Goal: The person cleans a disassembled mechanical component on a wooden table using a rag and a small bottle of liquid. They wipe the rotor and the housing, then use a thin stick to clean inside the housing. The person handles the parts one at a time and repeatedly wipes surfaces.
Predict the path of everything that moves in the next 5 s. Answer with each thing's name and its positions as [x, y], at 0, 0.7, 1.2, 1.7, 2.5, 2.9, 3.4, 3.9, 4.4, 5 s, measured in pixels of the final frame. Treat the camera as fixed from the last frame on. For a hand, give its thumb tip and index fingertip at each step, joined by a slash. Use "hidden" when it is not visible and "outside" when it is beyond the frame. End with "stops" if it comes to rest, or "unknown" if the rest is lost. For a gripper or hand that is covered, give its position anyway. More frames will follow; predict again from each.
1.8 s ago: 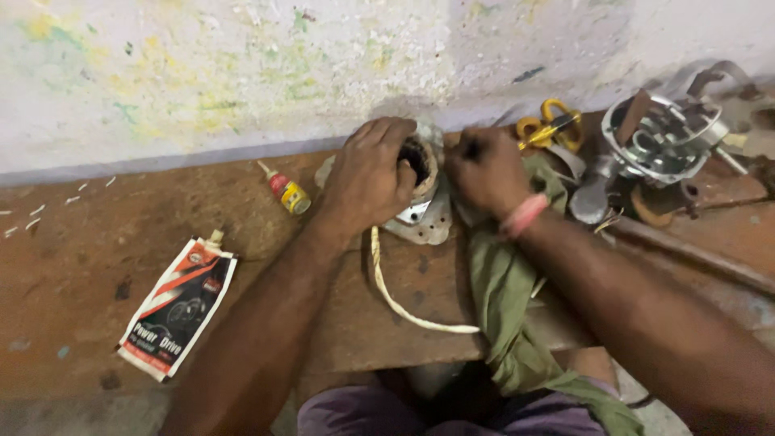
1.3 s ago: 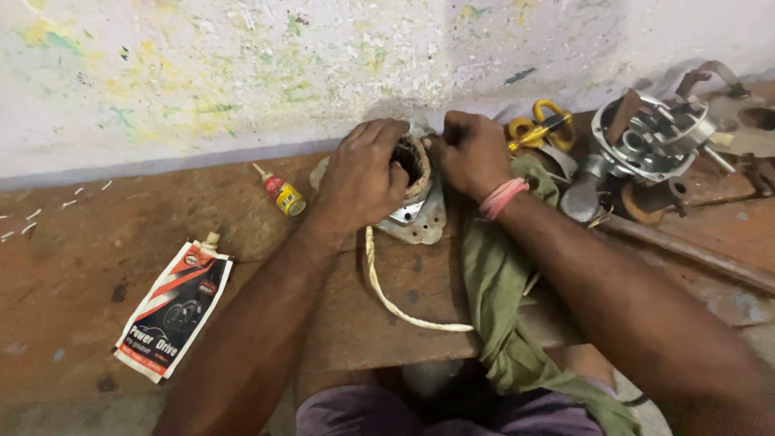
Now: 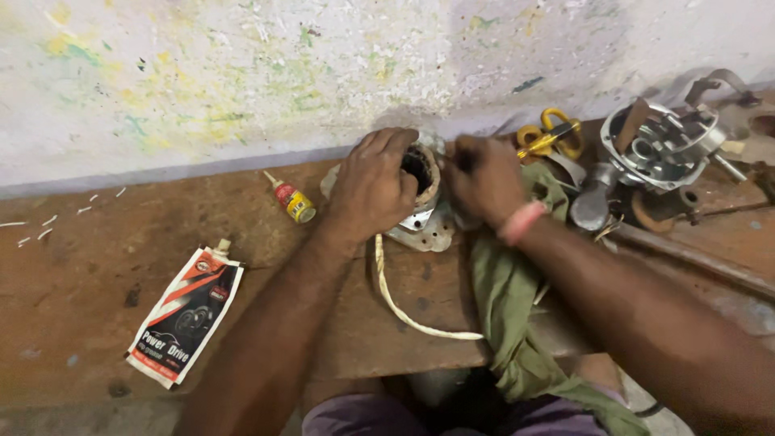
piece of sandpaper: [461, 213] [451, 195] [461, 215] [454, 192] [453, 199] [454, 206] [452, 222] [456, 207] [453, 221] [516, 127]
right hand: [440, 161]/[454, 158] [439, 154]/[459, 155] [444, 158]/[461, 160] [444, 154]/[462, 158] [447, 158]/[459, 157] [447, 159]/[464, 163] [444, 160]/[460, 165] [447, 161]/[463, 164] [445, 159]/[459, 161] [509, 103]/[519, 130]

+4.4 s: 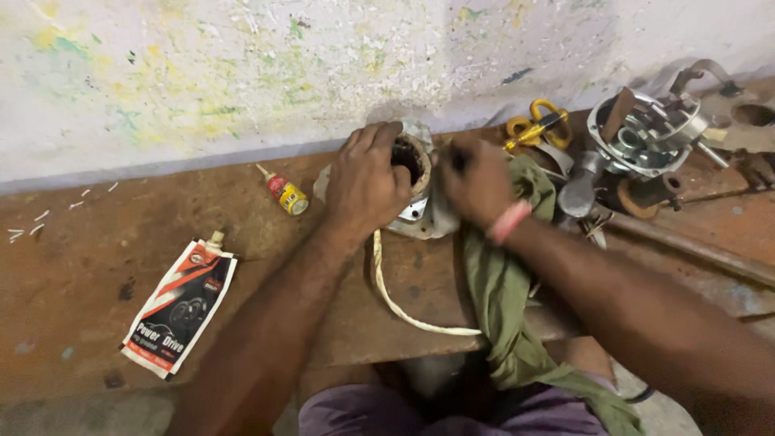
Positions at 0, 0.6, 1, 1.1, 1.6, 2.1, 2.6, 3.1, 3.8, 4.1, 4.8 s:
metal motor housing with stator: [407, 180] [408, 183] [401, 180] [401, 180] [387, 184] [389, 175] [387, 178] [385, 178] [386, 178] [387, 176] [371, 174]
piece of sandpaper: [444, 213] [504, 117] [485, 143] [489, 141] [490, 177] [469, 195] [488, 241] [523, 225] [524, 258] [574, 298] [577, 282]
green rag: [501, 289] [501, 289] [501, 289] [501, 289] [501, 289] [501, 289] [501, 289] [501, 289] [501, 289] [585, 319] [578, 304]
cream sleeved motor cable: [398, 311] [398, 311] [398, 311] [398, 311] [462, 299] [487, 229] [442, 173] [479, 212] [479, 212] [479, 212] [511, 259]
left hand: [392, 170]/[393, 125] [397, 168]/[392, 126] [395, 148]/[385, 128] [394, 145]/[379, 130] [363, 144]/[339, 139] [366, 168]/[345, 152] [366, 144]/[358, 127] [357, 149]/[360, 131] [356, 145]/[358, 130] [355, 145]/[356, 131] [484, 287]/[513, 241]
right hand: [436, 151]/[449, 153] [497, 94]/[508, 120] [483, 106]/[502, 128] [483, 107]/[502, 128] [470, 145]/[483, 161] [450, 154]/[466, 168] [444, 204]/[455, 203] [483, 194]/[492, 193] [490, 244]/[498, 254] [542, 296]/[554, 297] [555, 248]/[560, 254]

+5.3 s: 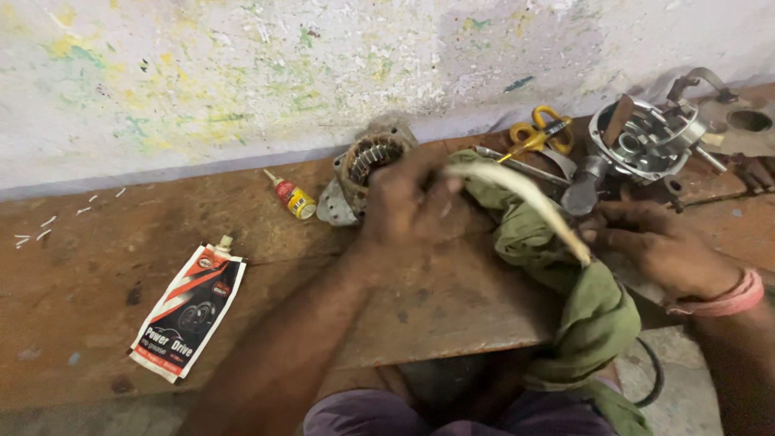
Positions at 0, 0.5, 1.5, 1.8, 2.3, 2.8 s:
metal motor housing with stator: [372, 173] [372, 173] [402, 181] [397, 185] [402, 191] [405, 196]
piece of sandpaper: [627, 274] [597, 276] [544, 98] [532, 107] [523, 96] [469, 178]
cream sleeved motor cable: [526, 190] [469, 70] [506, 143] [498, 145] [490, 142] [539, 122]
left hand: [461, 182]/[459, 175] [441, 153]/[446, 156] [374, 164]/[362, 132] [368, 169]/[356, 141] [371, 176]/[360, 149] [388, 181]/[365, 124]
right hand: [592, 234]/[580, 235] [584, 239]/[573, 239] [537, 82]/[543, 101] [535, 96]/[546, 99] [523, 94]/[532, 92] [460, 152]/[466, 156]

